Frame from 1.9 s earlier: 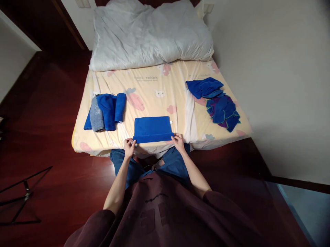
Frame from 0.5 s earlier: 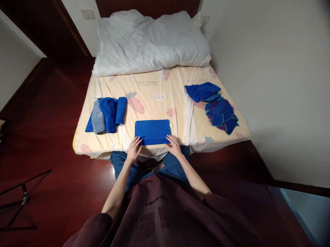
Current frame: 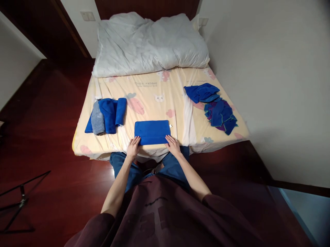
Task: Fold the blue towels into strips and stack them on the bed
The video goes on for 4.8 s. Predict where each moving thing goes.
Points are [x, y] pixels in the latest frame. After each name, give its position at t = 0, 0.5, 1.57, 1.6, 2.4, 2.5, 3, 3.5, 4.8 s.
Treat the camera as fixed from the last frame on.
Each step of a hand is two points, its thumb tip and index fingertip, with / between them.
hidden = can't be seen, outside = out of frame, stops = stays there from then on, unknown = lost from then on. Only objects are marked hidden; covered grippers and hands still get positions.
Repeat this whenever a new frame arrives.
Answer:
blue towel with white tag: [153, 132] [153, 134] [152, 137] [152, 137] [152, 136] [152, 136] [152, 136] [152, 141] [152, 140]
left hand: [138, 146]/[142, 138] [136, 146]/[140, 141] [134, 142]/[133, 141] [134, 142]/[133, 141] [138, 146]/[140, 140] [139, 147]/[140, 139] [135, 147]/[140, 138] [134, 149]/[137, 142] [133, 140]/[133, 145]
right hand: [167, 143]/[164, 137] [171, 145]/[166, 140] [170, 140]/[171, 137] [170, 140]/[171, 137] [167, 143]/[165, 138] [166, 144]/[164, 138] [167, 142]/[164, 135] [171, 145]/[167, 139] [169, 139]/[171, 137]

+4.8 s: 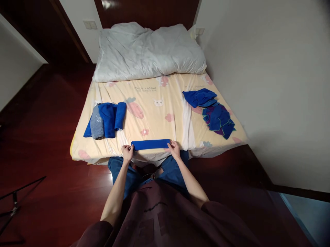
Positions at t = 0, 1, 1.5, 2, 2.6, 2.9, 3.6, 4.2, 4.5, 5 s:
blue towel with white tag: [151, 144] [151, 144] [152, 145] [151, 140] [117, 123] [115, 124] [116, 119] stops
left hand: [133, 144]/[132, 149] [141, 148]/[141, 141] [139, 147]/[141, 142] [139, 149]/[139, 143] [120, 137]/[119, 135] [116, 137]/[116, 133] [128, 159]/[129, 157] [152, 154]/[154, 154] [150, 172]/[150, 172] [128, 169]/[127, 167]
right hand: [169, 144]/[170, 142] [164, 149]/[164, 142] [168, 144]/[169, 148] unknown

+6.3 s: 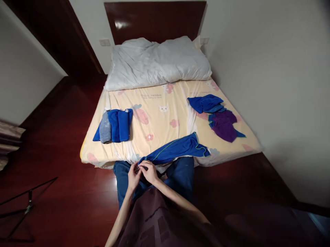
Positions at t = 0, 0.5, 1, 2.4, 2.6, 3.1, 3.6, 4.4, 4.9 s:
blue towel with green trim: [175, 149] [172, 151] [172, 153] [157, 152] [161, 141] [167, 123] [167, 138] [176, 103] [169, 135]
left hand: [141, 167]/[139, 162] [136, 167]/[136, 167] [137, 165]/[135, 171] [114, 149]/[113, 146] [115, 129]/[115, 127] [113, 112]/[114, 111] [115, 124]/[115, 126] [113, 101]/[116, 100] [137, 150]/[139, 150]
right hand: [140, 167]/[137, 167] [156, 164]/[153, 156] [152, 167]/[147, 163] [196, 135]/[194, 134] [209, 123]/[207, 122] [230, 116]/[228, 115] [236, 125]/[237, 124] [244, 113]/[243, 109] [206, 152]/[203, 151]

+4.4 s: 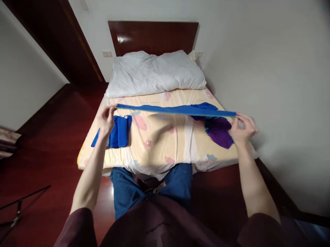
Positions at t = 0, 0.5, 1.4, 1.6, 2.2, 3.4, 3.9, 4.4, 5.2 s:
blue towel with green trim: [173, 110] [168, 141] [166, 142] [166, 143] [167, 142] [165, 137] [167, 136] stops
left hand: [113, 109]/[116, 107] [135, 156]/[137, 156] [139, 132]/[140, 130] [141, 128]/[142, 126] [139, 123]/[138, 123] [149, 124]/[145, 121] [145, 122]/[138, 121] [165, 135]/[165, 130] [142, 137]/[138, 132]
right hand: [234, 119]/[233, 116] [203, 157]/[200, 157] [194, 134]/[194, 132] [191, 128]/[191, 126] [194, 122]/[194, 122] [183, 124]/[185, 121] [191, 122]/[195, 120] [163, 135]/[162, 129] [192, 133]/[196, 129]

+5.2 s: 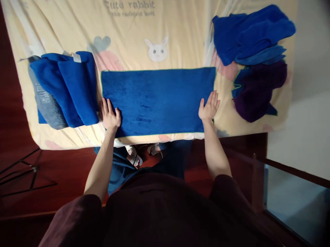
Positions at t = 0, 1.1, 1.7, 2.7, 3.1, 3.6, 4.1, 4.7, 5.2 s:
left hand: [118, 108]/[108, 99] [119, 134]/[107, 124] [117, 135]/[105, 126] [117, 135]/[105, 127] [117, 136]/[105, 127] [150, 84]/[153, 81] [156, 72]/[156, 69] [157, 65]/[157, 62] [149, 50]/[151, 48]
right hand: [205, 99]/[214, 90] [200, 121]/[208, 113] [206, 125]/[216, 118] [157, 134]/[154, 133] [159, 133]/[156, 131] [159, 133]/[156, 130] [159, 135]/[157, 130] [159, 136]/[156, 131] [167, 136]/[162, 138]

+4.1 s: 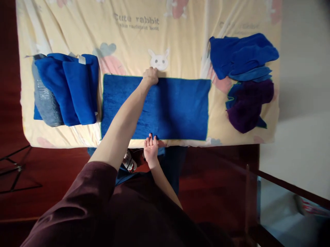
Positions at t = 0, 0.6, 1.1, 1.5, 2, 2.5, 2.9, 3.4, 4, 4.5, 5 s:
blue towel with green trim: [156, 108] [157, 108] [156, 108] [152, 121] [123, 126] [103, 157] [108, 223] [126, 136] [132, 126] [136, 123] [136, 128]
left hand: [157, 80]/[157, 76] [158, 73]/[159, 70] [151, 59]/[153, 58] [93, 16]/[86, 20] outside unknown
right hand: [155, 139]/[153, 134] [155, 140]/[153, 136] [162, 141]/[158, 143] [206, 138]/[197, 140] [300, 91]/[262, 100] [289, 155]/[280, 118] [245, 242]/[244, 184] [221, 87]/[233, 83] [169, 143]/[174, 138] [167, 141]/[171, 139] [170, 147]/[173, 144]

